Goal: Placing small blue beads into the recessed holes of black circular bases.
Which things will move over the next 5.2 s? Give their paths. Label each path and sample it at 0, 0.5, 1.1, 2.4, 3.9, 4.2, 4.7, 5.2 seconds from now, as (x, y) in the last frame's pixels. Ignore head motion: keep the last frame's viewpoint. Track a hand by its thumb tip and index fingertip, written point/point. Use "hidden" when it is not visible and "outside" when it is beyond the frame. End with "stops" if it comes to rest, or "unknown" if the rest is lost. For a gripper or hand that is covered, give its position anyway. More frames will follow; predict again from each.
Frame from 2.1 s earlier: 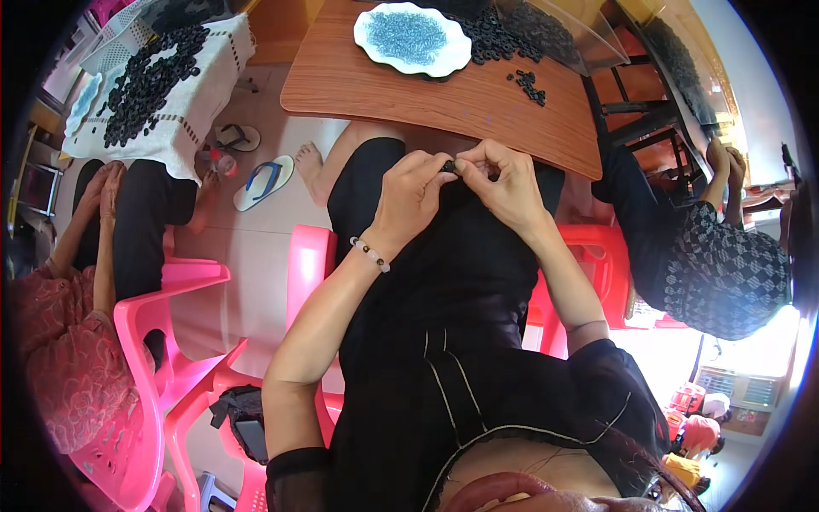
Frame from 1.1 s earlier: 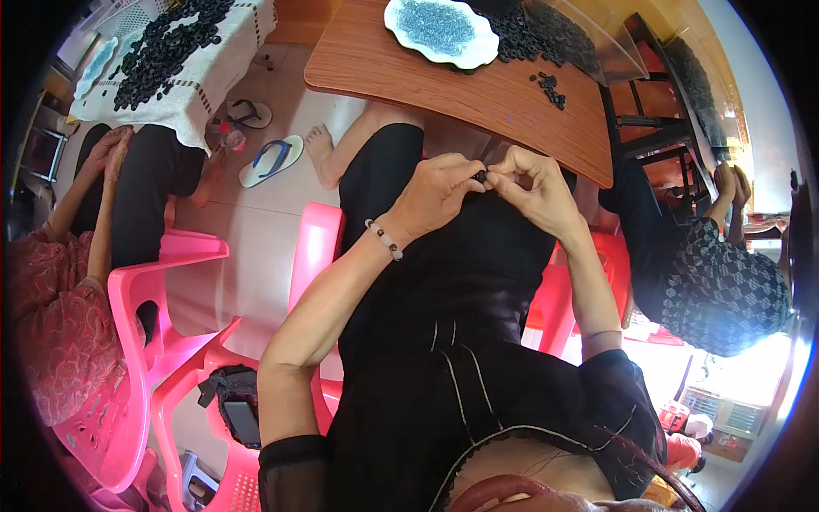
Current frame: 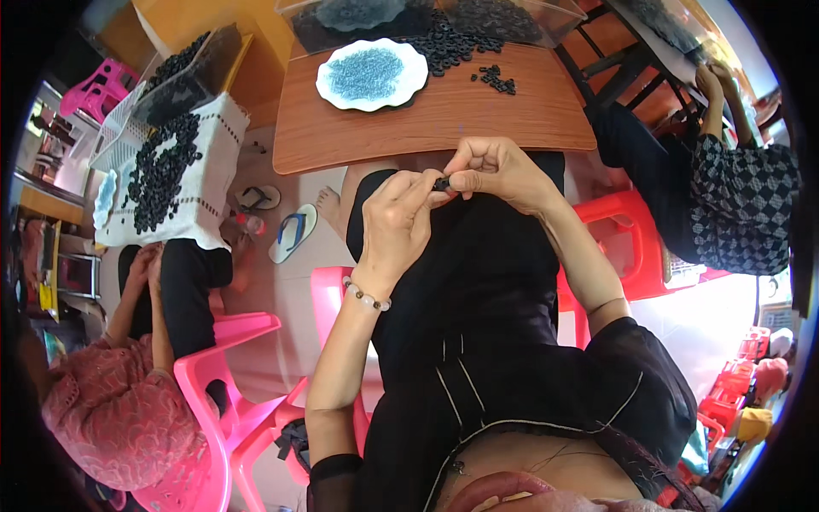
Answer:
black circular base: (442, 184) (457, 192) (460, 201) (454, 194) (469, 202) (467, 203) (463, 201) (439, 180)
left hand: (433, 194)/(441, 176) (449, 198)/(452, 174) (454, 205)/(457, 182) (446, 204)/(453, 182) (455, 213)/(469, 187) (453, 211)/(465, 189) (448, 210)/(462, 190) (439, 196)/(433, 171)
right hand: (453, 179)/(451, 178) (477, 185)/(427, 185) (480, 195)/(435, 197) (470, 194)/(457, 187) (483, 199)/(450, 199) (479, 197)/(448, 199) (473, 192)/(443, 196) (462, 150)/(442, 186)

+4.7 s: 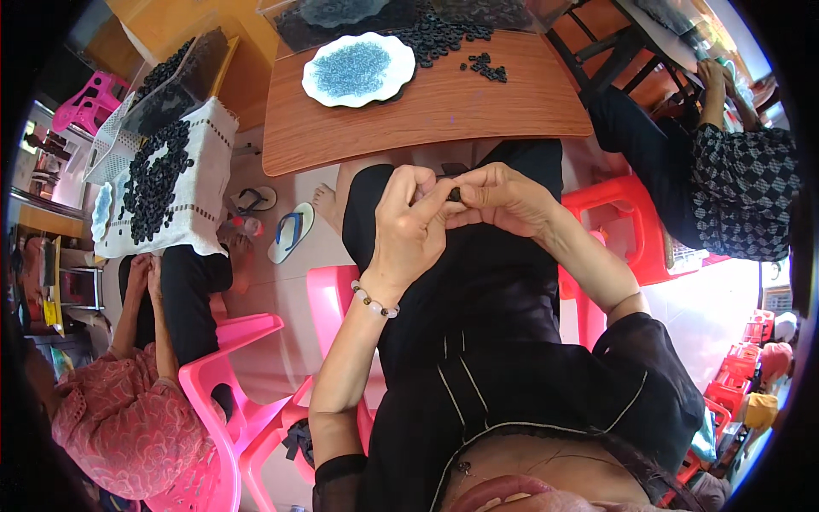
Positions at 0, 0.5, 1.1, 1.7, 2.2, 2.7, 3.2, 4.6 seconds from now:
black circular base: (456, 195) (430, 174) (436, 183) (419, 173) hidden hidden hidden hidden
left hand: (441, 204)/(454, 183) (430, 190)/(423, 165) (427, 195)/(431, 175) (419, 186)/(414, 165) (411, 178)/(409, 168) (419, 193)/(418, 190) (419, 195)/(418, 193) (423, 182)/(425, 168)
right hand: (465, 185)/(435, 191) (452, 141)/(433, 180) (447, 162)/(437, 190) (423, 168)/(427, 173) outside/(483, 9) outside (439, 42)/(430, 31) (431, 178)/(416, 169)

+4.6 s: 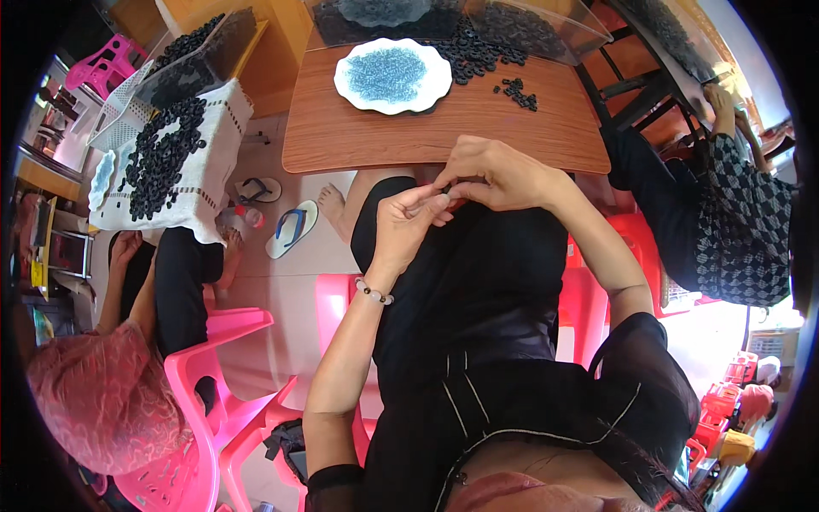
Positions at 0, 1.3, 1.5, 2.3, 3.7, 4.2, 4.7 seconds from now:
black circular base: (445, 191) (430, 179) (427, 176) (422, 171) (427, 181) (430, 191) (436, 183)
left hand: (444, 199)/(447, 184) (428, 183)/(436, 173) (427, 181)/(434, 171) (422, 180)/(421, 159) (431, 189)/(428, 169) (428, 193)/(435, 173) (439, 195)/(432, 171)
right hand: (456, 197)/(441, 186) (423, 82)/(432, 80) (416, 83)/(424, 82) (428, 147)/(421, 150) (433, 181)/(433, 174) (434, 183)/(428, 181) (443, 180)/(444, 182)

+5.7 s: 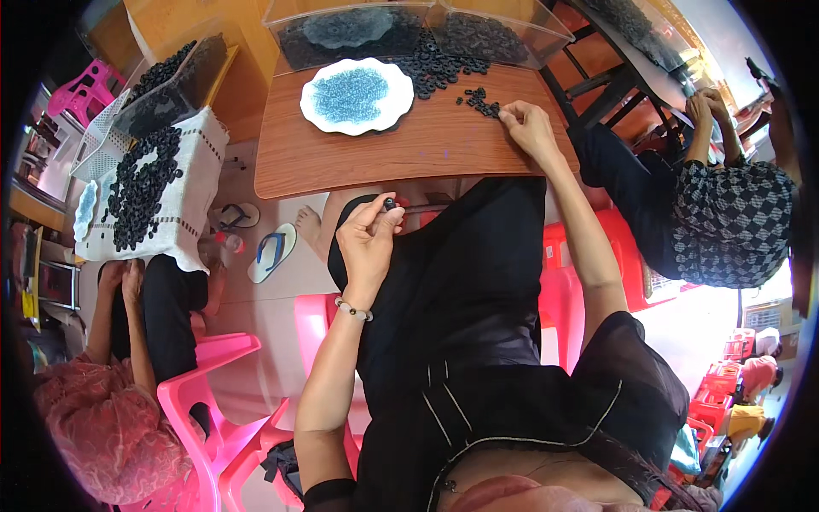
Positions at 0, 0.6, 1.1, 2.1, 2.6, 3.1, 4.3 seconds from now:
black circular base: (389, 204) (393, 201) (399, 204) (403, 205) (398, 208) (403, 215) (419, 229)
left hand: (397, 210)/(395, 195) (398, 210)/(396, 193) (401, 210)/(399, 193) (399, 212)/(402, 195) (398, 214)/(399, 196) (399, 220)/(401, 203) (411, 233)/(419, 218)
right hand: (502, 113)/(504, 110) (483, 124)/(482, 123) (411, 196)/(410, 193) (412, 197)/(412, 192) (411, 202)/(408, 195) (416, 213)/(423, 211) (430, 229)/(434, 227)

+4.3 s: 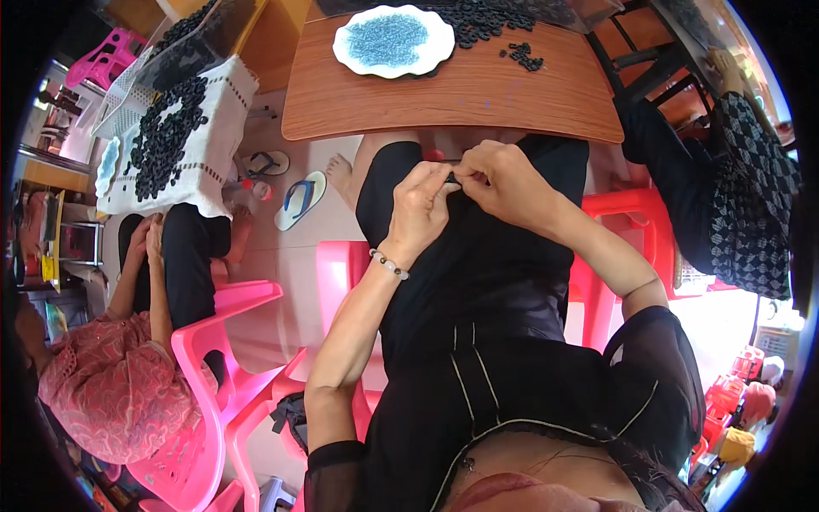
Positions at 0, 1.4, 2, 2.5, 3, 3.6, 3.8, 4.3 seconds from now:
black circular base: (452, 177) (450, 159) (449, 154) (458, 158) (436, 154) hidden hidden hidden
left hand: (443, 182)/(452, 166) (444, 171)/(450, 148) (444, 168)/(440, 145) (446, 169)/(450, 150) (436, 163)/(430, 146) (423, 155)/(426, 146) (433, 157)/(435, 148) (437, 164)/(441, 153)
right hand: (463, 177)/(468, 175) (466, 133)/(440, 169) (463, 130)/(443, 168) (474, 134)/(461, 170) (444, 150)/(436, 167) outside outside (467, 48)/(470, 42)

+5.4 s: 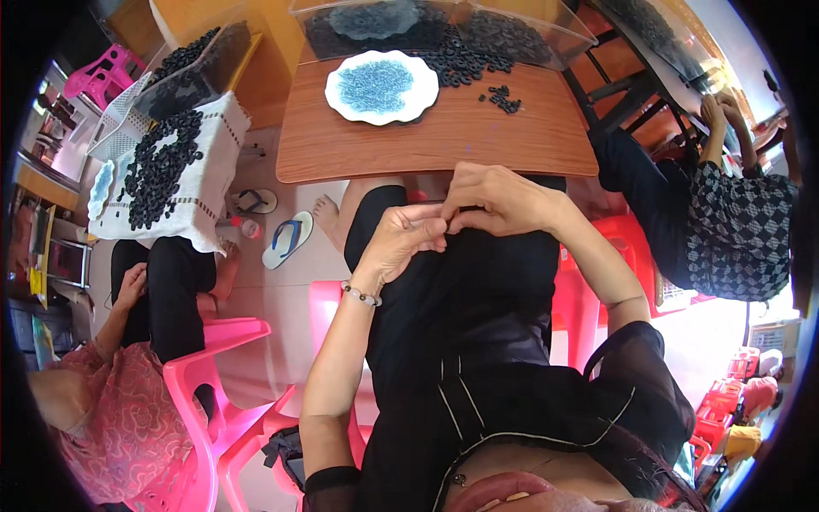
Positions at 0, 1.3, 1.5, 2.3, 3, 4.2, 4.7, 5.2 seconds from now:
black circular base: (447, 221) hidden hidden hidden hidden (417, 188) stops
left hand: (443, 222)/(453, 209) (419, 182)/(431, 178) (417, 177)/(432, 176) (420, 179)/(432, 175) (418, 181)/(433, 179) (407, 188)/(421, 188) (405, 187)/(418, 188) (405, 187)/(414, 178)
right hand: (459, 229)/(453, 218) (405, 96)/(414, 95) (405, 96)/(413, 93) (400, 94)/(411, 92) (401, 90)/(409, 83) (409, 77)/(409, 75) (417, 92)/(418, 92) (404, 84)/(404, 82)

